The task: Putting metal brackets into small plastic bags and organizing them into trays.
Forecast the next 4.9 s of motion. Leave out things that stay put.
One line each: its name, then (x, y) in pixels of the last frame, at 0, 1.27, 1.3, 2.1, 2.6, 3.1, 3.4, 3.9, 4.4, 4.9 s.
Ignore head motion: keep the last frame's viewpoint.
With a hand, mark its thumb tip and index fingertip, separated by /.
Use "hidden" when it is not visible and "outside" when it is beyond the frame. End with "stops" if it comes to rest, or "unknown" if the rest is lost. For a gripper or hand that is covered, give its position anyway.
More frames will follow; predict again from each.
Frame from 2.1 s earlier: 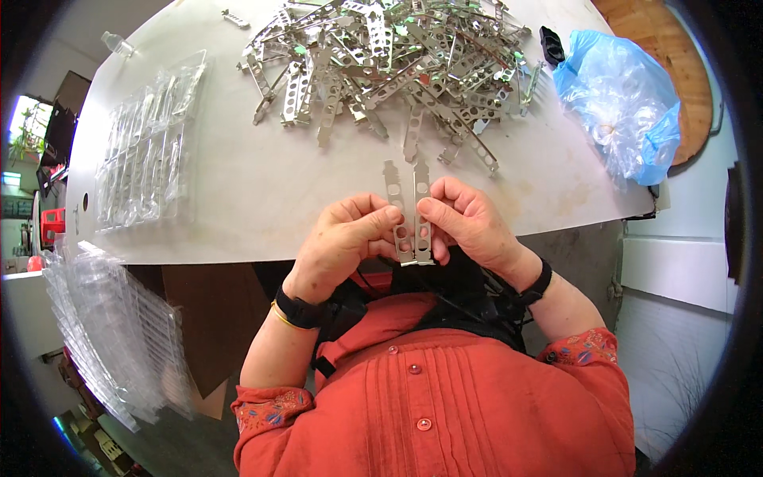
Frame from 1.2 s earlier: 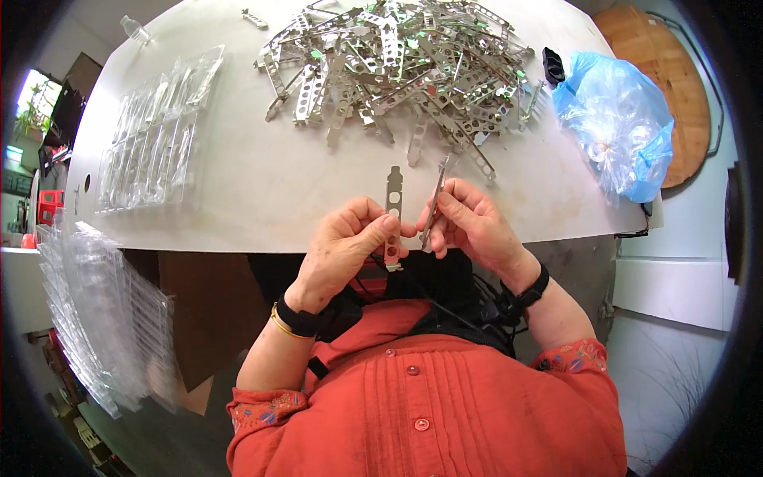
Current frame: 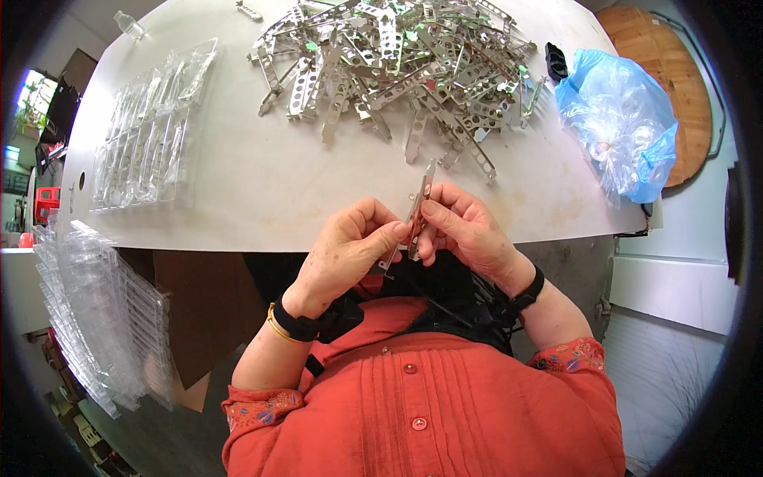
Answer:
perforated metal bracket: (401, 233) (399, 213) (398, 213) (403, 227) (404, 229) (402, 225) (404, 236) (411, 231) (414, 242) (411, 242)
perforated metal bracket: (421, 210) (410, 221) (410, 221) (405, 226) (406, 227) (405, 223) (406, 233) (413, 228) (417, 240) (415, 240)
left hand: (403, 224)/(400, 228) (396, 213)/(400, 215) (396, 213)/(400, 215) (395, 214)/(400, 216) (402, 225)/(405, 223) (400, 235)/(406, 226) (401, 240)/(406, 232) (401, 242)/(405, 231) (396, 255)/(404, 244) (394, 255)/(403, 240)
right hand: (431, 203)/(417, 210) (417, 214)/(417, 221) (417, 214)/(417, 221) (411, 223)/(420, 226) (410, 225)/(416, 229) (421, 213)/(421, 222) (444, 192)/(439, 207) (442, 204)/(438, 215) (458, 232)/(449, 229) (455, 237)/(444, 227)

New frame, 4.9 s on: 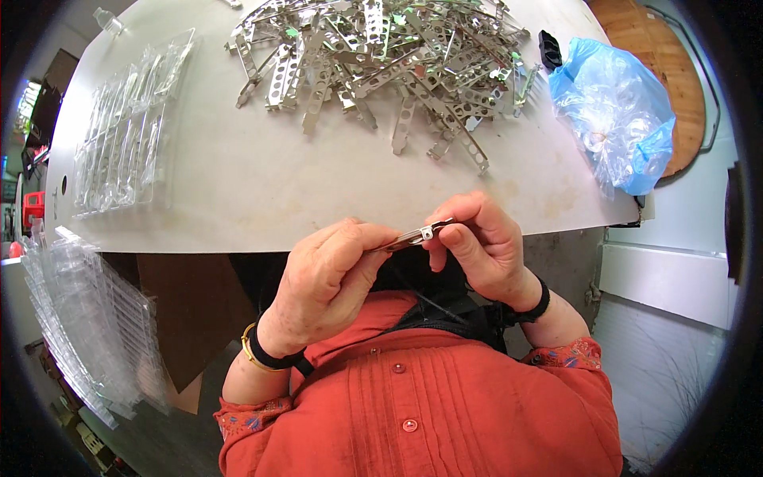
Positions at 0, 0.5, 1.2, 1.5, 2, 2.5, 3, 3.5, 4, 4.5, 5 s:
perforated metal bracket: (401, 241) (402, 251) (405, 250) (404, 249) (403, 241) (416, 241) (421, 245) (415, 247) (398, 249) (400, 249) (403, 255)
perforated metal bracket: (404, 238) (406, 247) (409, 248) (408, 245) (406, 237) (417, 228) (423, 240) (417, 241) (401, 244) (404, 244) (407, 250)
left hand: (382, 255)/(392, 238) (383, 260)/(400, 245) (385, 263)/(401, 243) (386, 261)/(401, 242) (391, 257)/(395, 230) (385, 276)/(365, 199) (374, 272)/(365, 225) (368, 267)/(361, 231) (357, 257)/(366, 253) (356, 258)/(365, 252) (367, 268)/(370, 259)
right hand: (448, 235)/(436, 223) (444, 249)/(441, 231) (443, 249)/(441, 233) (441, 246)/(434, 230) (449, 234)/(439, 223) (475, 224)/(470, 215) (481, 236)/(476, 224) (475, 242)/(470, 228) (455, 241)/(446, 229) (442, 248)/(439, 232) (434, 258)/(437, 247)

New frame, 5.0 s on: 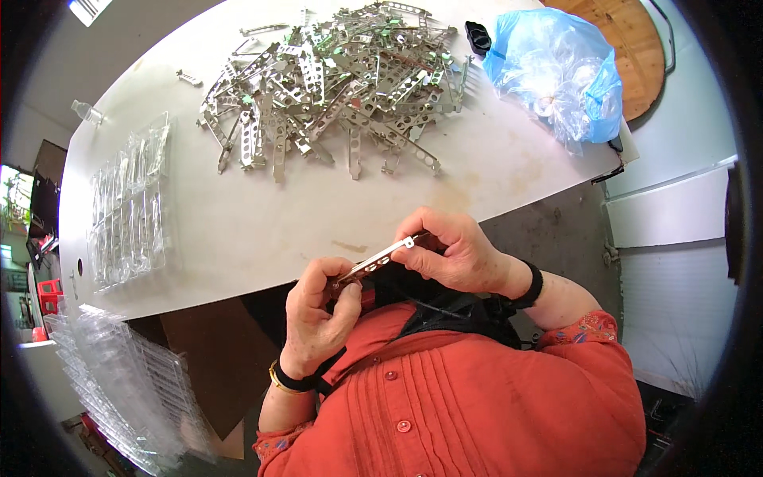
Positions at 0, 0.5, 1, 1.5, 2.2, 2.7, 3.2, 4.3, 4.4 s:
perforated metal bracket: (376, 262) (375, 266) (383, 256) (386, 228) (380, 230) (382, 230) (359, 227) (356, 240) (357, 241)
perforated metal bracket: (378, 258) (378, 263) (385, 252) (389, 226) (384, 228) (385, 228) (362, 225) (358, 237) (359, 238)
small clear plastic bag: hidden hidden hidden hidden hidden hidden (545, 78) (383, 204) (384, 204)
left hand: (350, 281)/(350, 273) (362, 275)/(359, 268) (367, 270)/(367, 266) (368, 241)/(371, 239) (364, 245)/(365, 244) (365, 244)/(367, 243) (347, 239)/(356, 241) (340, 253)/(359, 255) (339, 255)/(358, 256)
right hand: (400, 258)/(402, 248) (397, 263)/(397, 253) (398, 258)/(402, 245) (425, 221)/(424, 200) (573, 91)/(582, 77) (581, 80)/(585, 66) (556, 87)/(553, 58) (424, 180)/(406, 187) (423, 179)/(408, 186)

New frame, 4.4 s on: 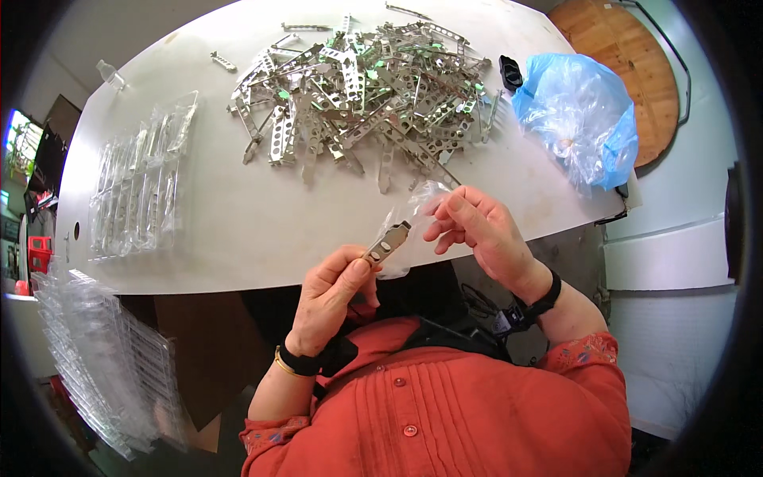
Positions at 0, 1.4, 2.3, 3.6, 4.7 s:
perforated metal bracket: (379, 252) (356, 245) (346, 236) (376, 249) (404, 233)
perforated metal bracket: (381, 249) (358, 243) (348, 233) (378, 247) (407, 230)
small clear plastic bag: (411, 221) (408, 236) (396, 230) (398, 237) (408, 307)
left hand: (361, 263)/(377, 267) (340, 261)/(352, 263) (327, 253)/(346, 256) (359, 259)/(370, 263) (392, 256)/(393, 251)
right hand: (452, 202)/(435, 206) (476, 190)/(477, 192) (471, 203)/(472, 203) (457, 221)/(451, 210) (410, 235)/(412, 227)

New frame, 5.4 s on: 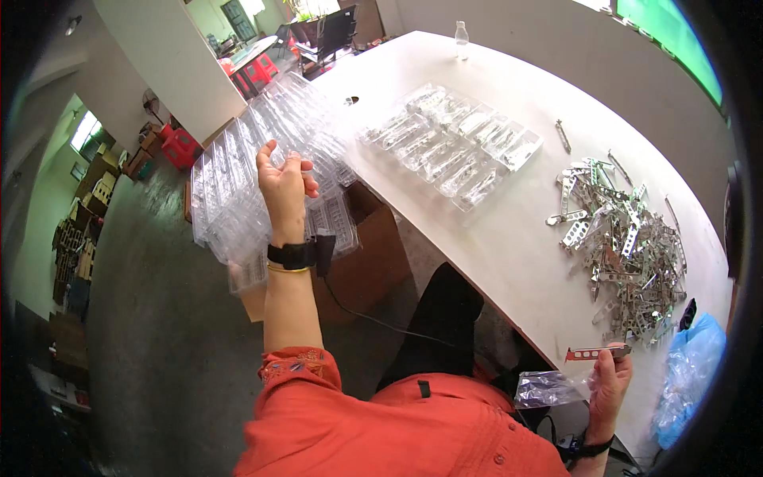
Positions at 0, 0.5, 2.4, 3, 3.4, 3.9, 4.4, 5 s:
perforated metal bracket: (594, 353) (588, 360) (582, 363) stops
perforated metal bracket: (596, 353) (591, 359) (584, 362) stops
empty clear plastic tray: (265, 155) (271, 154) (462, 147) (456, 140) stops
left hand: (295, 153)/(280, 143) (299, 138)/(288, 141) (460, 186)/(458, 179) (441, 182)/(440, 175) (441, 185)/(439, 178) (436, 183)/(435, 174) (431, 178)/(429, 168) (460, 199)/(451, 178)
right hand: (606, 352)/(609, 351) (600, 357)/(602, 357) (592, 361)/(594, 362) stops

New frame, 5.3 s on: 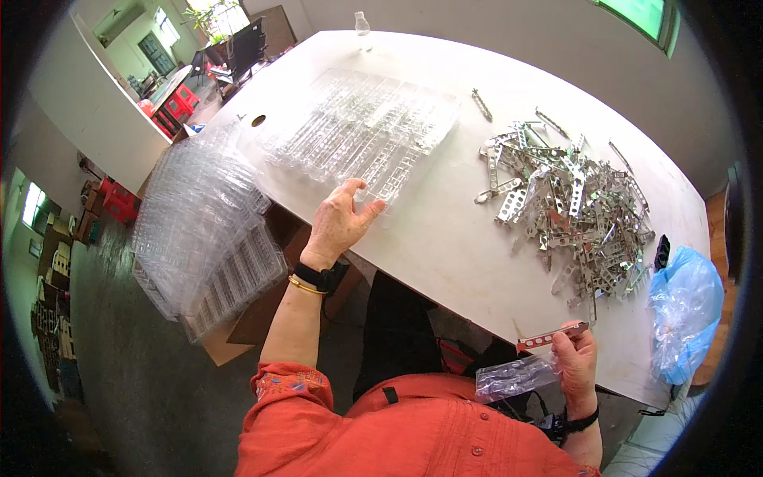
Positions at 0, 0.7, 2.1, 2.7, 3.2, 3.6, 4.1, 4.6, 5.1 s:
perforated metal bracket: (550, 337) (547, 335) (505, 300) (507, 310) (493, 295) (488, 291) (496, 302) (509, 298) (501, 295)
perforated metal bracket: (552, 336) (550, 335) (506, 299) (509, 309) (495, 294) (489, 289) (498, 301) (511, 297) (502, 294)
small clear plastic bag: (516, 377) (513, 374) (537, 347) (537, 341) (536, 330) (526, 331) (530, 338) (540, 328) (543, 325)
left hand: (382, 204)/(362, 188) (381, 208)/(371, 198) (491, 311)/(497, 315) (495, 318)/(501, 325) (481, 305)/(488, 310) (476, 304)/(482, 307) (483, 313)/(489, 316) (497, 311)/(503, 311) (487, 307)/(494, 312)
right hand: (559, 335)/(562, 331) (559, 332)/(558, 332) (594, 319)/(589, 312) (579, 328)/(581, 316) (587, 330)/(586, 320) (570, 335)/(563, 338) (578, 331)/(571, 335) (579, 335)/(573, 335) (585, 332)/(580, 333)

